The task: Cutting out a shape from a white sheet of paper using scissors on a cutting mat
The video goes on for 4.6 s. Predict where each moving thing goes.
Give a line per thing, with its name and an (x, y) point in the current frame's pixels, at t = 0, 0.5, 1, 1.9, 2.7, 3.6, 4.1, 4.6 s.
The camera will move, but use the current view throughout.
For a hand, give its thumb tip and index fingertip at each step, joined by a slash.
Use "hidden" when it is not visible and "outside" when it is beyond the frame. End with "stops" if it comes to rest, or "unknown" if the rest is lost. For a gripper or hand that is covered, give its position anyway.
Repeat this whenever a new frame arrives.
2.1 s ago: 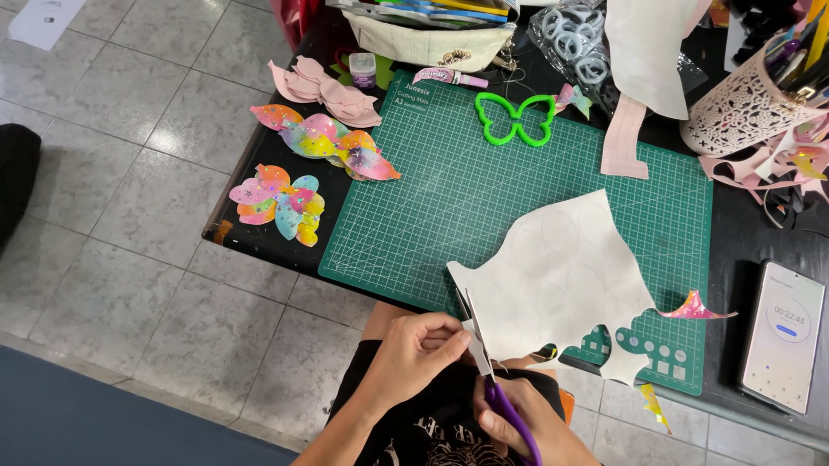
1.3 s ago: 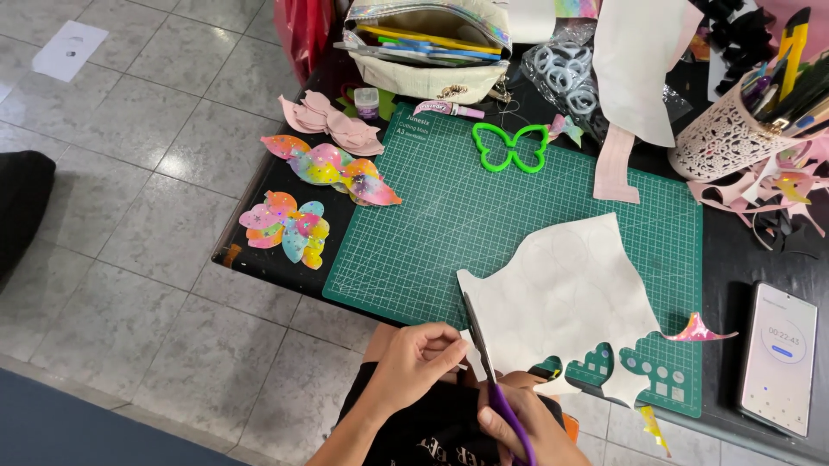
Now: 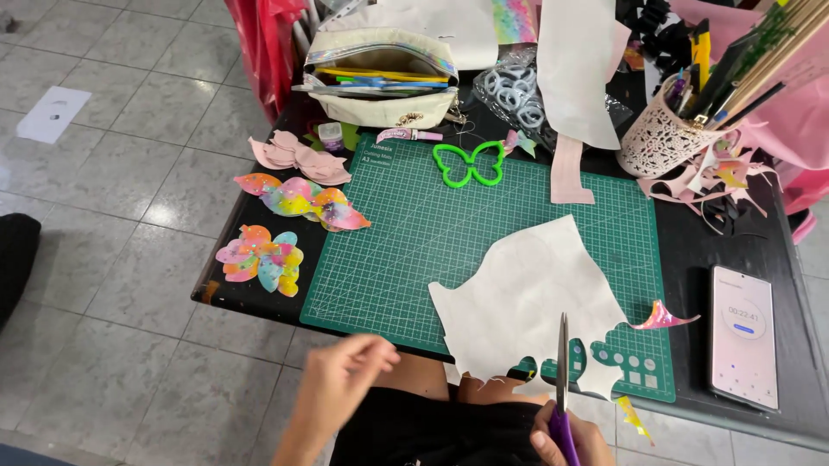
purple-handled scissors: (561, 399) (554, 419) (568, 368) (549, 461) (548, 441) (539, 435) (516, 431) (491, 408)
large white sheet with cut edges: (531, 298) (534, 299) (494, 311) (487, 298) (494, 301) (497, 299) (493, 293) (495, 277)
left hand: (387, 350)/(394, 349) (466, 364)/(472, 375) (504, 416)/(509, 386) (526, 383)/(522, 364) (529, 383)/(518, 360) (528, 396)/(532, 384) (479, 380)/(474, 391) (468, 365)/(473, 371)
right hand: (529, 431)/(547, 443) (516, 448)/(520, 446) (525, 396)/(516, 387) outside outside (517, 465)/outside outside (481, 447)/(497, 446)

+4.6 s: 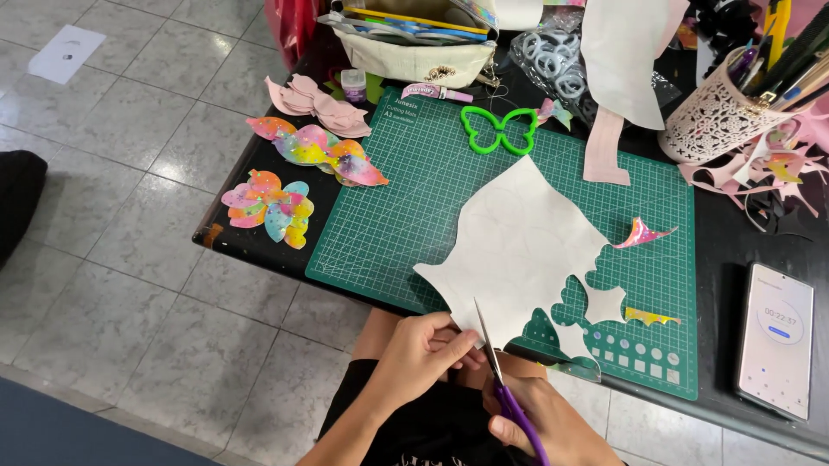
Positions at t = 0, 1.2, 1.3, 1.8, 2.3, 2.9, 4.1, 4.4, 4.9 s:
large white sheet with cut edges: (516, 251) (513, 264) (513, 264) (514, 266) stops
left hand: (480, 336)/(484, 344) (464, 345)/(463, 363) (465, 345)/(465, 362) (466, 349)/(466, 365) (465, 343)/(453, 371) (467, 354)/(465, 378) (457, 350)/(460, 367) stops
right hand: (488, 420)/(502, 423) (498, 425)/(518, 429) (498, 425)/(522, 428) (500, 434)/(523, 431) (502, 436)/(532, 432) (500, 433)/(522, 432) (490, 426)/(513, 426) (488, 427)/(504, 428) (484, 432)/(504, 434)

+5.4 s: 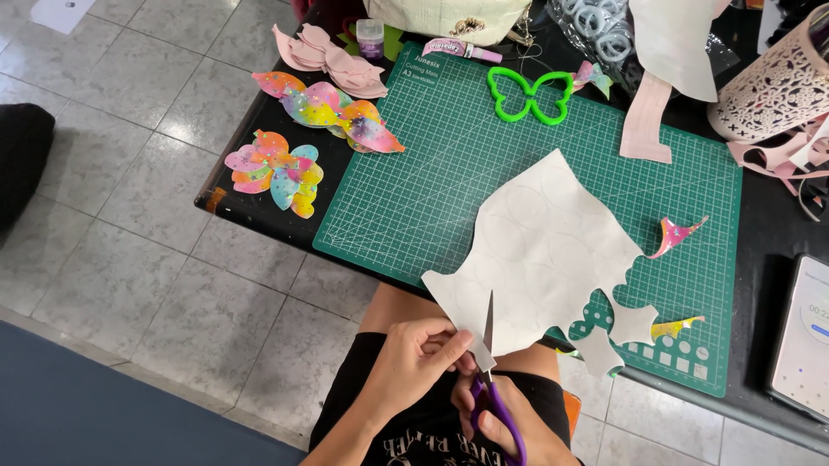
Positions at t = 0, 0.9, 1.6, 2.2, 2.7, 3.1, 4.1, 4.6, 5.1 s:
purple-handled scissors: (488, 382) (487, 380) (499, 382) (510, 389) (519, 388) (519, 390) (481, 387) stops
large white sheet with cut edges: (540, 255) (539, 255) (544, 270) (542, 284) (536, 287) (536, 288) (542, 280) stops
left hand: (474, 339)/(474, 354) (465, 333)/(465, 361) (463, 332)/(449, 372) (464, 340)/(437, 381) (463, 345)/(432, 382) (464, 345)/(438, 387) (459, 349)/(459, 364) (456, 345)/(458, 354) (452, 339)/(453, 352)
right hand: (483, 416)/(470, 413) (483, 411)/(474, 416) (498, 421)/(509, 424) (506, 437)/(531, 426) (515, 442)/(539, 426) (513, 440)/(533, 428) (468, 422)/(487, 432) (472, 425)/(501, 433) (470, 420)/(503, 427)

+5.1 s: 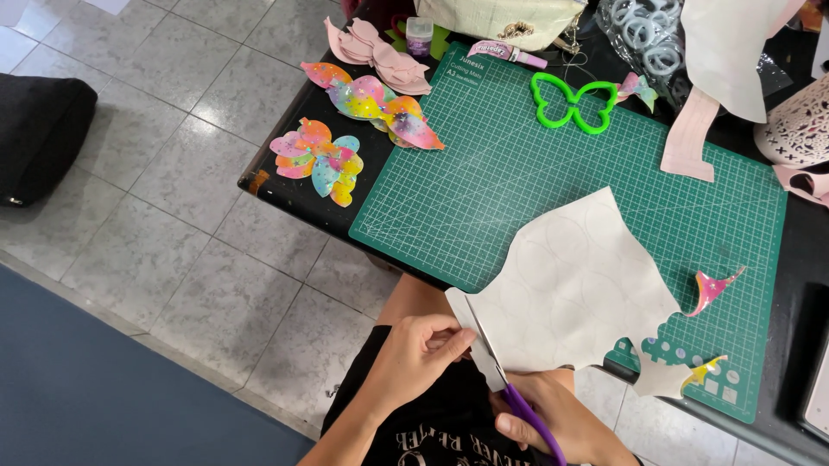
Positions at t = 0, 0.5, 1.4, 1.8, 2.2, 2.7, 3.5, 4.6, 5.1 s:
purple-handled scissors: (506, 382) (508, 382) (507, 386) (504, 380) (504, 381) (503, 383) (487, 380) (507, 378) (519, 377)
large white sheet with cut edges: (575, 287) (575, 288) (578, 294) (586, 298) (582, 299) (583, 299) (588, 303) (586, 295) (578, 282)
long white and rainbow strip: (478, 342) (479, 342) (479, 347) (481, 349) (481, 351) (481, 352) (488, 363) (483, 347) (482, 334)
right hand: (492, 416)/(521, 427) (490, 421)/(521, 428) (487, 418)/(519, 427) (488, 417)/(510, 423) (485, 415)/(513, 418) (484, 417)/(507, 430) (479, 412)/(466, 408) (493, 418)/(515, 426) (508, 421)/(525, 419)

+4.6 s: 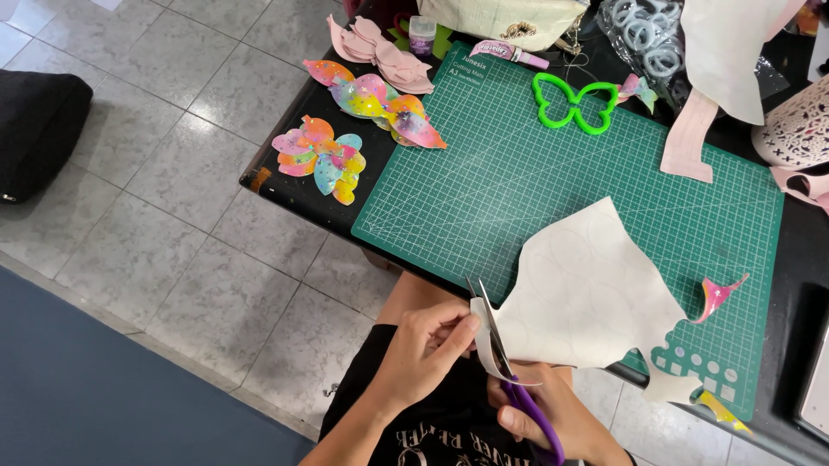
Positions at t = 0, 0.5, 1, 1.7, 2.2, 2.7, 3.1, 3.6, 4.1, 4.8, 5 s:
purple-handled scissors: (509, 374) (521, 373) (525, 375) (502, 367) (503, 363) (504, 359) (501, 350) (504, 325) (514, 332) (544, 350) (545, 351)
large white sheet with cut edges: (588, 291) (581, 279) (579, 277) (585, 281) (589, 281) (593, 281) (596, 280) (604, 276) (614, 276) (635, 277) (635, 277)
long white and rainbow strip: (486, 343) (485, 330) (486, 333) (488, 327) (491, 323) (491, 320) (492, 320) (495, 295) (501, 294) (551, 325) (553, 328)
left hand: (479, 321)/(476, 347) (483, 318)/(475, 340) (485, 321)/(474, 344) (491, 323)/(489, 339) (492, 318)/(491, 337) (492, 309)/(486, 336) (494, 303)/(496, 311) (497, 275)/(498, 288) (503, 277)/(510, 275) (554, 307)/(551, 310) (557, 308)/(553, 311)
right hand: (496, 413)/(517, 422) (511, 416)/(527, 415) (513, 420)/(538, 418) (485, 404)/(491, 406) (478, 392)/(485, 404) (477, 391)/(490, 402) (475, 381)/(485, 388) (473, 352)/(485, 362) (490, 373)/(494, 375) (514, 400)/(511, 393) (515, 401)/(518, 392)

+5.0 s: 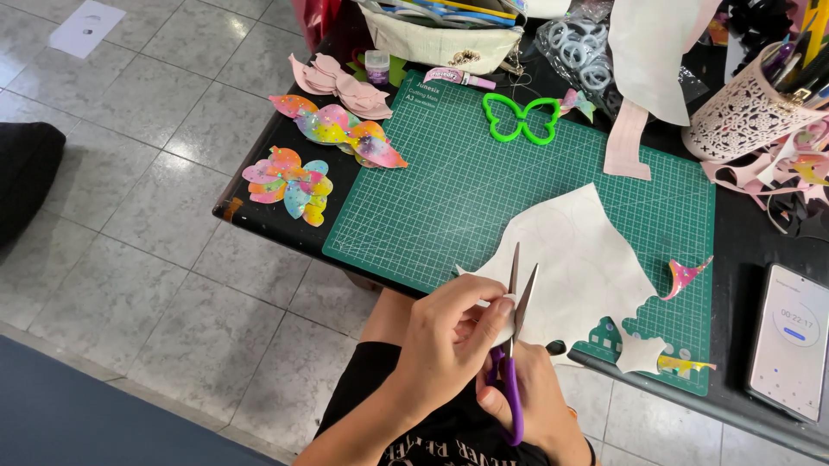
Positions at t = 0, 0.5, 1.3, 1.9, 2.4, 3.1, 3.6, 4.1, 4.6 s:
purple-handled scissors: (508, 347) (513, 347) (520, 351) (600, 351) (597, 333) (587, 328) (609, 324) (672, 292) (635, 321)
long white and rainbow strip: (505, 321) (508, 322) (517, 325) (512, 302) (514, 304) (507, 275) (532, 312) (570, 313) (570, 275)
left hand: (506, 302)/(506, 306) (506, 304)/(506, 306) (517, 305)/(518, 307) (520, 327)/(519, 339) (535, 318)/(531, 325) (521, 311)/(526, 305) (530, 277)/(522, 288) (542, 351)/(537, 335) (570, 292)/(567, 285)
right hand: (481, 394)/(489, 390) (482, 391)/(501, 385) (488, 389)/(512, 394) (539, 370)/(534, 368) (532, 345)/(532, 343) (529, 334)/(527, 336) (543, 340)/(548, 347) (602, 303)/(615, 299) (562, 322)/(589, 331)

